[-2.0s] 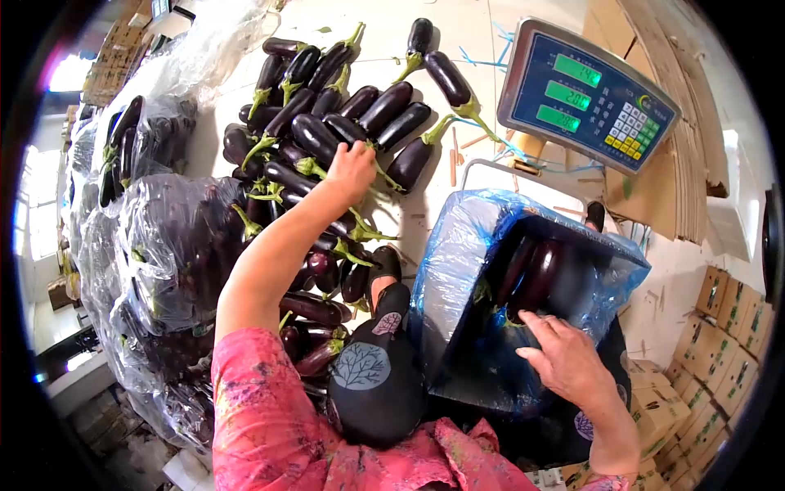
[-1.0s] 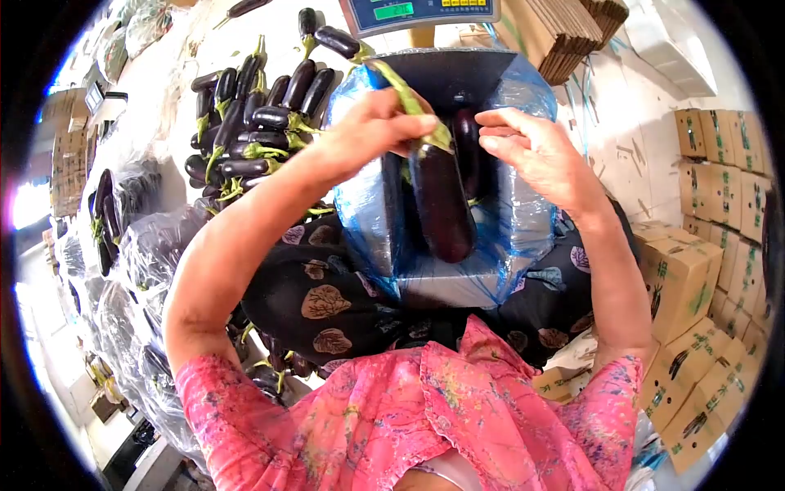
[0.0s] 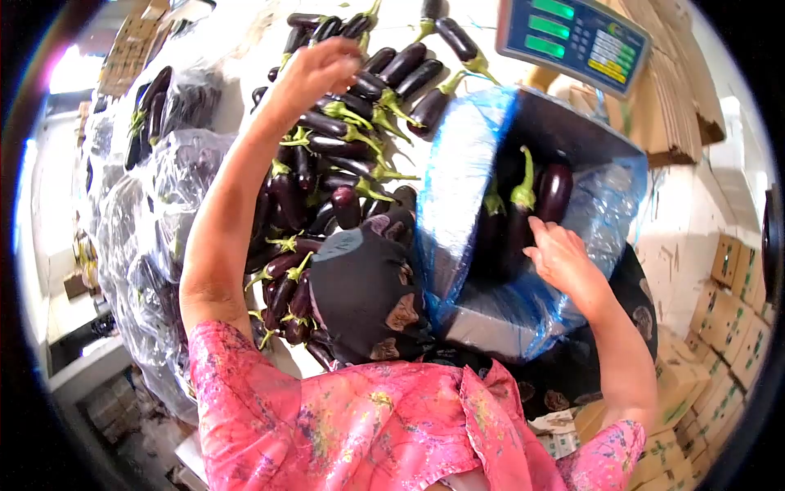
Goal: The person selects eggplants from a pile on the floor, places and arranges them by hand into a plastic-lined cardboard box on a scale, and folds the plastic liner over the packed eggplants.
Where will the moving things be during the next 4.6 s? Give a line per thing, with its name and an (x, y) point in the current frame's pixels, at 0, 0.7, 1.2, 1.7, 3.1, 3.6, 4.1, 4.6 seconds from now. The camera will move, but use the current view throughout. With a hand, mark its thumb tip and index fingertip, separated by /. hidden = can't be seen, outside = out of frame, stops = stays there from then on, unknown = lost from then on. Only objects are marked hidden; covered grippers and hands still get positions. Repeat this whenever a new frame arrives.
slender reddish-purple eggplant: hidden hidden hidden hidden (524, 237) (547, 251) (545, 254) (540, 256)
left hand: (357, 61)/(359, 52) (348, 137)/(354, 124) (314, 147)/(308, 130) (288, 137)/(260, 133) (544, 147)/(535, 148) (564, 208)/(552, 187) (388, 154)/(393, 154) (385, 201)/(390, 199)
right hand: (530, 251)/(534, 221) (517, 239)/(538, 223) (521, 247)/(538, 239) (517, 246)/(536, 241) (592, 192)/(598, 179) (567, 237)/(572, 232) (565, 215)/(557, 203) (552, 214)/(555, 196)

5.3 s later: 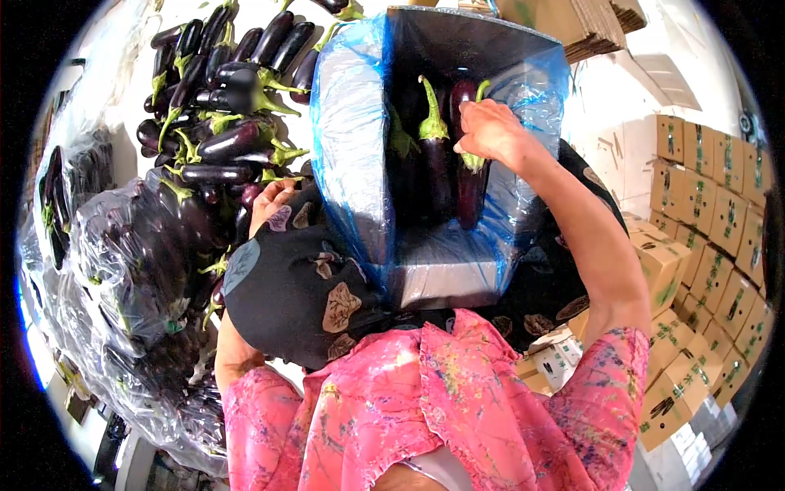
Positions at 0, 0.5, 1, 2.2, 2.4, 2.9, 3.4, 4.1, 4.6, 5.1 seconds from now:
purple eggplant with long stem: (304, 74) (304, 74) (304, 74) (295, 51) (279, 45) (263, 74) (263, 74) hidden hidden (355, 151)
plump dark purple eggplant: (272, 37) (272, 37) (272, 37) (272, 37) (272, 37) (272, 37) (272, 37) (198, 14) (462, 114) (429, 121)
short dark eggplant: (238, 74) (238, 74) (238, 74) (238, 74) (238, 74) (238, 74) (241, 84) (258, 91) (270, 95) (270, 95)
left hand: (288, 189)/(293, 186) (285, 198)/(289, 197) (286, 185)/(290, 182) (324, 86)/(296, 58) (302, 67)/(296, 66) (307, 103)/(283, 81) (251, 93)/(243, 81) (208, 20)/(220, 20) (340, 79)/(342, 53) (344, 175)/(335, 147)
right hand: (470, 138)/(468, 124) (465, 123)/(469, 116) (471, 118)/(472, 110) (452, 148)/(455, 132) (451, 147)/(453, 130) (451, 150)/(454, 133) (449, 150)/(452, 135) (452, 123)/(461, 109) (458, 146)/(443, 108) (405, 133)/(431, 96)

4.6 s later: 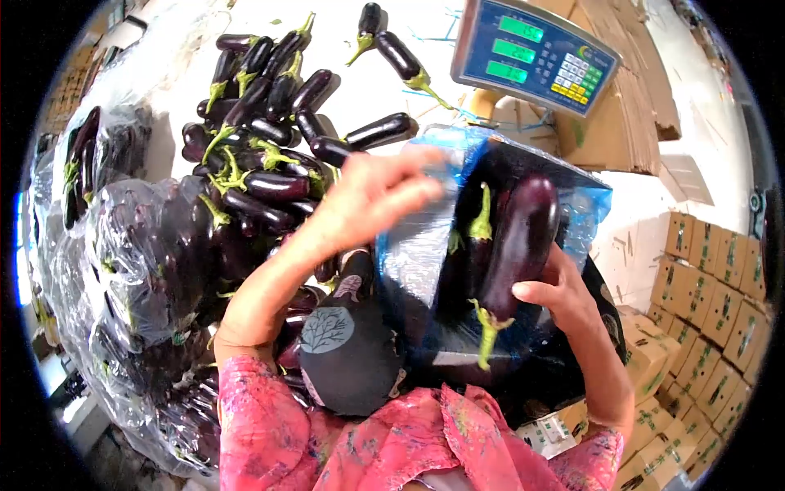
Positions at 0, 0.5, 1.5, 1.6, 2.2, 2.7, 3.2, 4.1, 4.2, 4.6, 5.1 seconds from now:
purple eggplant with long stem: hidden (395, 222) (258, 133) stops
plump dark purple eggplant: (521, 245) (480, 225) (470, 216) (470, 214) (475, 222) (475, 222) (475, 210) (471, 226) stops
glossy black eggplant: (378, 130) (378, 130) (382, 126) (381, 129) (416, 125) (511, 228) (498, 213) (500, 219) stops
dark eggplant with long stem: (397, 56) (397, 56) (397, 56) (397, 56) (397, 56) (397, 56) (397, 56) (395, 56) (395, 56) (313, 90) (340, 91)
short dark eggplant: (332, 151) (332, 151) (332, 151) (332, 151) (332, 151) (332, 151) (332, 151) (332, 151) (332, 151) (332, 151) (359, 101)
left hand: (431, 192)/(433, 158) (383, 245)/(379, 215) (377, 144)/(372, 114) (375, 140)/(374, 119) (441, 175)/(417, 113) (455, 269)/(480, 241) (470, 253)/(471, 247) (414, 66)/(396, 74) (411, 62)/(397, 70) (359, 98)/(348, 80) (364, 126)/(373, 98)
right hand: (520, 287)/(508, 237) (460, 236)/(486, 201) (448, 225)/(484, 189) (447, 227)/(486, 193) (516, 218)/(508, 193) (502, 230)/(513, 224) (496, 239)/(514, 208) (501, 295)/(502, 257) (500, 296)/(501, 256) (482, 307)/(481, 268) (471, 304)/(469, 273)

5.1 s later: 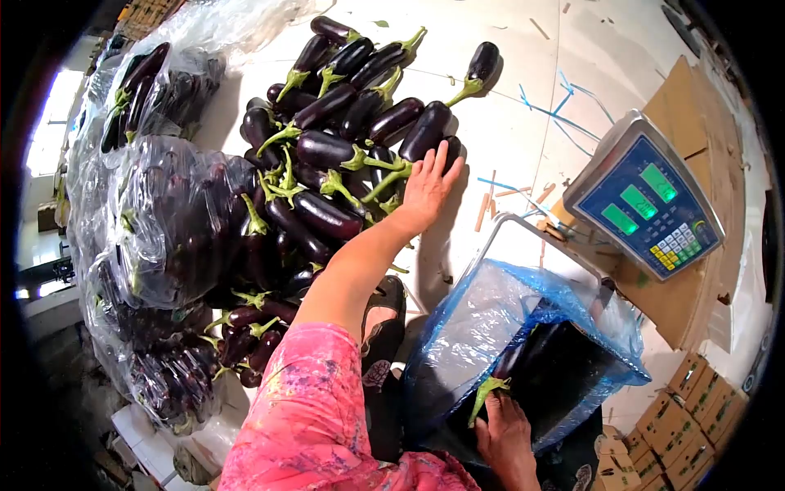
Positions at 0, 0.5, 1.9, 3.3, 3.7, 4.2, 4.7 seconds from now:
deep purple eggplant: (395, 120) (397, 117) (505, 459) (514, 421) stops
left hand: (441, 185)/(462, 160) (385, 133)/(387, 114) (485, 461)/(534, 471) (481, 402)/(503, 362) (315, 277)/(315, 259) (386, 246)/(392, 231) (364, 167)/(375, 146)
right hand: (477, 422)/(488, 394) (478, 415)/(486, 396) (551, 468)/(565, 453) (529, 437)/(538, 432) (532, 424)/(543, 411) (562, 417)/(571, 407) (564, 410)/(570, 399)

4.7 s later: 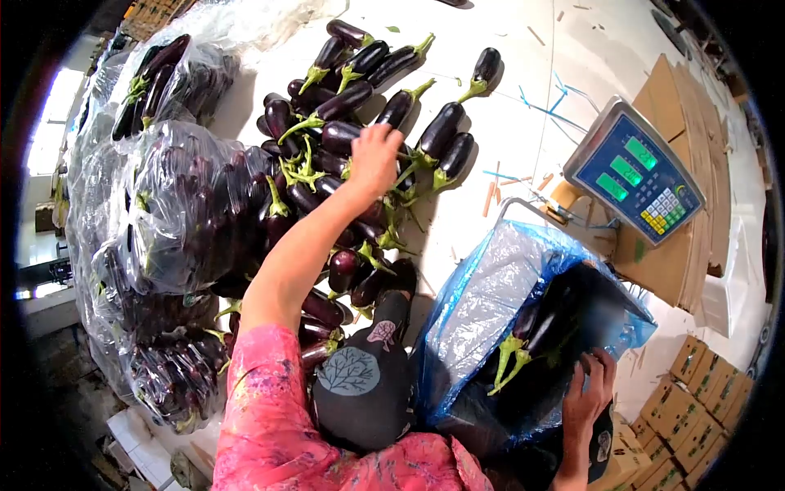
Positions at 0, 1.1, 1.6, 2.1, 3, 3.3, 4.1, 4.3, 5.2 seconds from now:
thick dark eggplant: (392, 114) (396, 152) (505, 346) (514, 377) (495, 372) stops
left hand: (387, 152)/(397, 134) (400, 148)/(408, 120) (548, 406)/(561, 296) (558, 393)/(529, 343) (521, 387)/(520, 336) (523, 378)/(528, 335) (512, 377)/(523, 341) (453, 313)/(459, 281) (307, 136)/(303, 111)
right hand: (581, 366)/(584, 355) (585, 358)/(590, 350) (550, 390)/(564, 376) (547, 391)/(554, 377) (551, 389)/(555, 379) (527, 396)/(558, 367) (502, 395)/(524, 366) (508, 406)/(527, 382) (460, 422)/(461, 403)

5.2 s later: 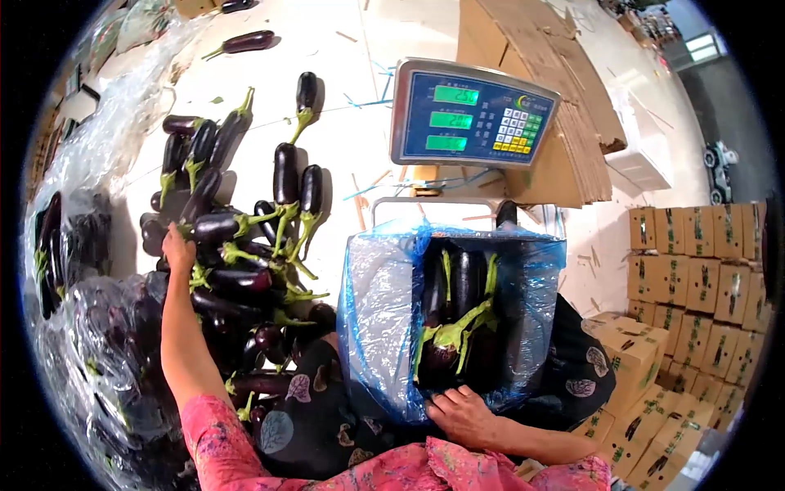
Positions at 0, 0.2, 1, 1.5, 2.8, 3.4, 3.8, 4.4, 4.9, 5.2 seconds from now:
deep purple eggplant: (486, 350) (486, 350) (486, 350) (486, 350) (486, 350) (486, 350) (481, 336) stops
dark eggplant with curved stem: (200, 199) (200, 197) (433, 395) (493, 366) (317, 313) (340, 323) (352, 322) (361, 321) (366, 315) (280, 319)
left hand: (186, 241)/(172, 220) (191, 237)/(182, 229) (351, 416)/(368, 387) (511, 402)/(457, 325) (306, 332)/(230, 254) (348, 329)/(299, 247) (368, 330)/(322, 248) (390, 341)/(353, 255) (401, 335)/(359, 244) (268, 314)/(235, 252)
right hand: (439, 420)/(428, 404) (439, 416)/(433, 406) (479, 433)/(485, 395) (492, 411)/(520, 339) (451, 396)/(452, 385) (466, 388)/(476, 359) (494, 339)/(494, 311) (461, 307)/(460, 315) (458, 297)/(469, 303) (458, 295)/(469, 294)

